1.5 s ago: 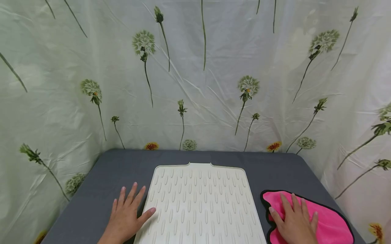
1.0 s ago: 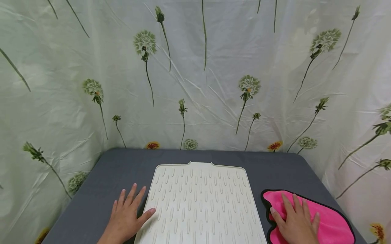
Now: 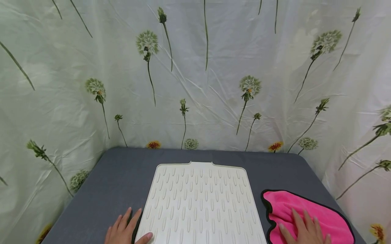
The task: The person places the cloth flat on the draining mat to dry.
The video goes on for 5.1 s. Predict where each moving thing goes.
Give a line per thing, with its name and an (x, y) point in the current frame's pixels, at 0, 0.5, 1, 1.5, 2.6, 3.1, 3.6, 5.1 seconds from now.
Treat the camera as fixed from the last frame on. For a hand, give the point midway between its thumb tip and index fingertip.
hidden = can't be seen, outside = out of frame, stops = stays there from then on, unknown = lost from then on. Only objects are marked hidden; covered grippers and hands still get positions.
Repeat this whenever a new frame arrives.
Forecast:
pink cloth with black trim: (307, 220) (307, 220) (307, 220) (307, 220) (306, 222) (306, 222) (308, 223) (299, 220)
left hand: (142, 223) (144, 230) stops
right hand: (286, 220) (289, 226) (292, 229) (293, 225) (293, 231) (305, 231) (316, 230) (317, 221)

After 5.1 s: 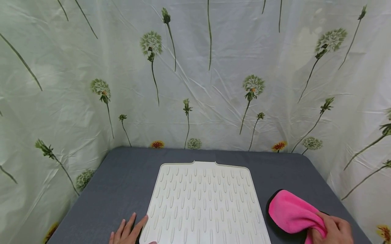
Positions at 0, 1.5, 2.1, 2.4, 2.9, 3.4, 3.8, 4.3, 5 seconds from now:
pink cloth with black trim: (304, 220) (273, 205) (258, 202) (250, 201) (234, 199) (226, 198) (219, 197) (214, 196) (207, 197)
right hand: (322, 221) (285, 207) (269, 202) (260, 200) (245, 196) (236, 194) (227, 191) (221, 190) (212, 192)

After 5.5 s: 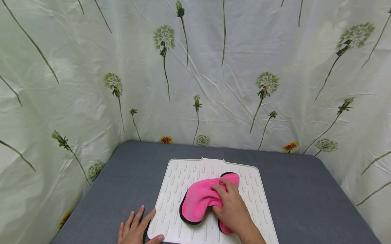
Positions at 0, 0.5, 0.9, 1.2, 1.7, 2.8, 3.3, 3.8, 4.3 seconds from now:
left hand: (156, 224) (156, 224) (156, 224) (156, 224) (156, 224) (170, 220) (184, 221) (186, 223) (179, 221)
right hand: (212, 197) (209, 200) (213, 201) (220, 202) (234, 213) (242, 225) (241, 227) (240, 225) (243, 224)

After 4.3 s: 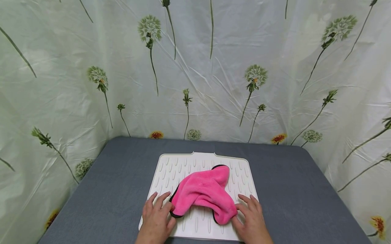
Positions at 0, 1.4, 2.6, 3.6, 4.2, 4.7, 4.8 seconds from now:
pink cloth with black trim: (204, 192) (206, 199) (206, 205) stops
left hand: (169, 216) (159, 216) (151, 212) (167, 196) (167, 202) stops
right hand: (233, 215) (249, 220) (255, 221) (234, 177) (225, 168) stops

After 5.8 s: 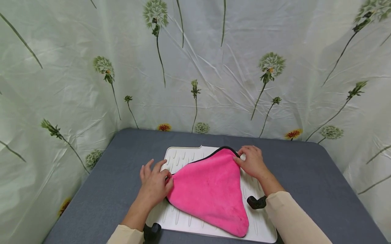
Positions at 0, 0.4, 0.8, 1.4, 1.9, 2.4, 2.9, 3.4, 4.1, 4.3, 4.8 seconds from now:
left hand: (168, 181) (169, 175) (169, 178) (174, 185) (190, 206) (196, 219) (200, 216) (201, 213) (198, 213) (196, 212) (192, 211)
right hand: (236, 159) (237, 160) (242, 164) (250, 183) (246, 206) (247, 221) (241, 226) (232, 226) (238, 220) (244, 220) (255, 222)

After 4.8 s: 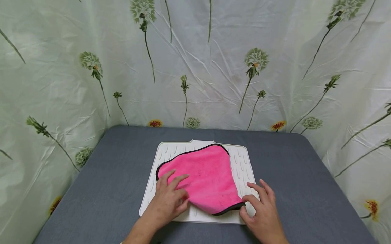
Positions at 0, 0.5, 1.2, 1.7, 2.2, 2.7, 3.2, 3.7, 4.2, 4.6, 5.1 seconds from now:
left hand: (185, 201) (183, 204) (199, 220) (212, 221) (207, 215) (198, 210) (189, 206) (184, 204) (184, 199) (184, 203) (173, 201)
right hand: (243, 207) (245, 208) (244, 213) (239, 212) (238, 212) (241, 209) (245, 206) (247, 206) (247, 205) (249, 204) (253, 204)

